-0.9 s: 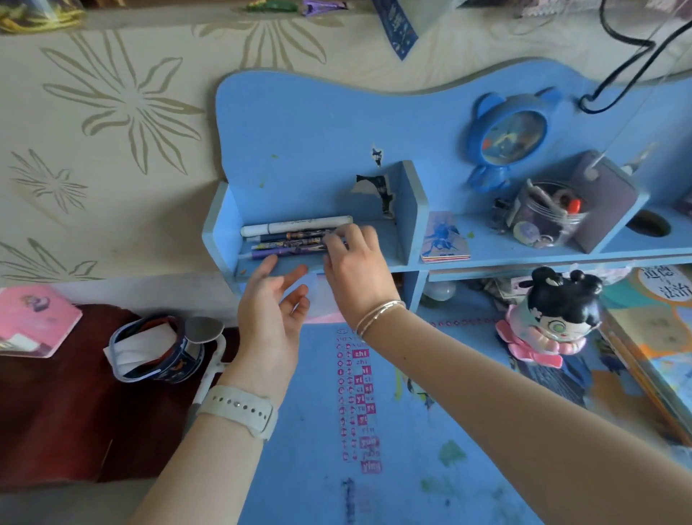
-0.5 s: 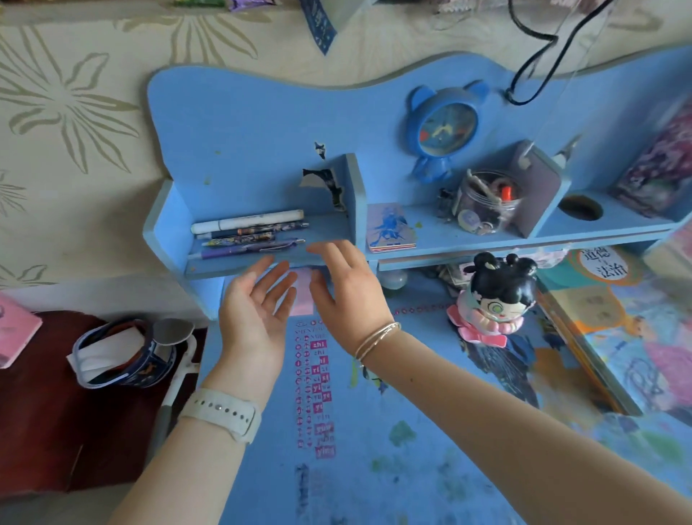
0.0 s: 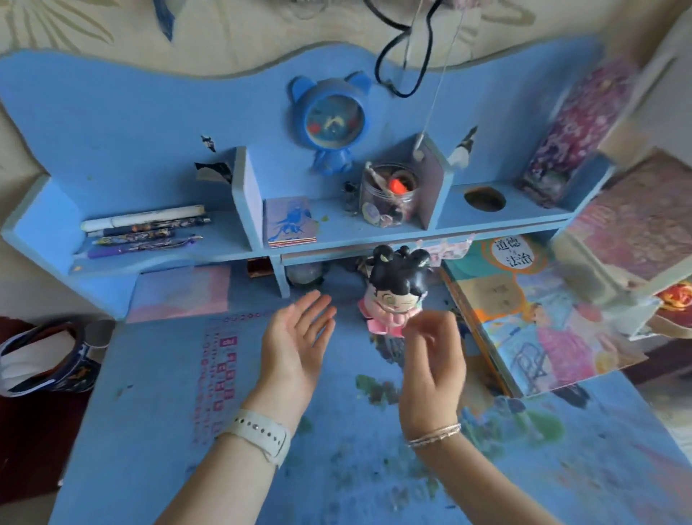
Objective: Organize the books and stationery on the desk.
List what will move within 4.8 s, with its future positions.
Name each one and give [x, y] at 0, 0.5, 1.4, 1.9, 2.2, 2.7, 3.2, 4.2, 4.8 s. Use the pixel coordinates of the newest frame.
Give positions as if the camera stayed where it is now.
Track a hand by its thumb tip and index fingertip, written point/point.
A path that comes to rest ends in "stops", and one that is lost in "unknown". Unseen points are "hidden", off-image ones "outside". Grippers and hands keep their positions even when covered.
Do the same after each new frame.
black-haired doll figurine in pink: [395, 290] [398, 293] hidden hidden hidden hidden outside outside outside
left hand: [296, 307]/[321, 294] [366, 286]/[400, 285] unknown
right hand: [414, 329]/[405, 324] [419, 292]/[396, 287] unknown

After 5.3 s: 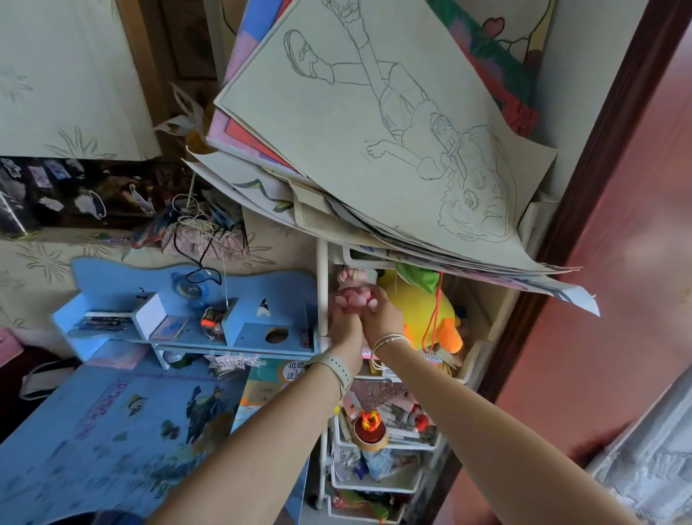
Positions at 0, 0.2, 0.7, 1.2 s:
right hand: [363, 306]/[366, 288] [365, 316]/[364, 292] [372, 310]/[376, 289] [373, 304]/[369, 311]

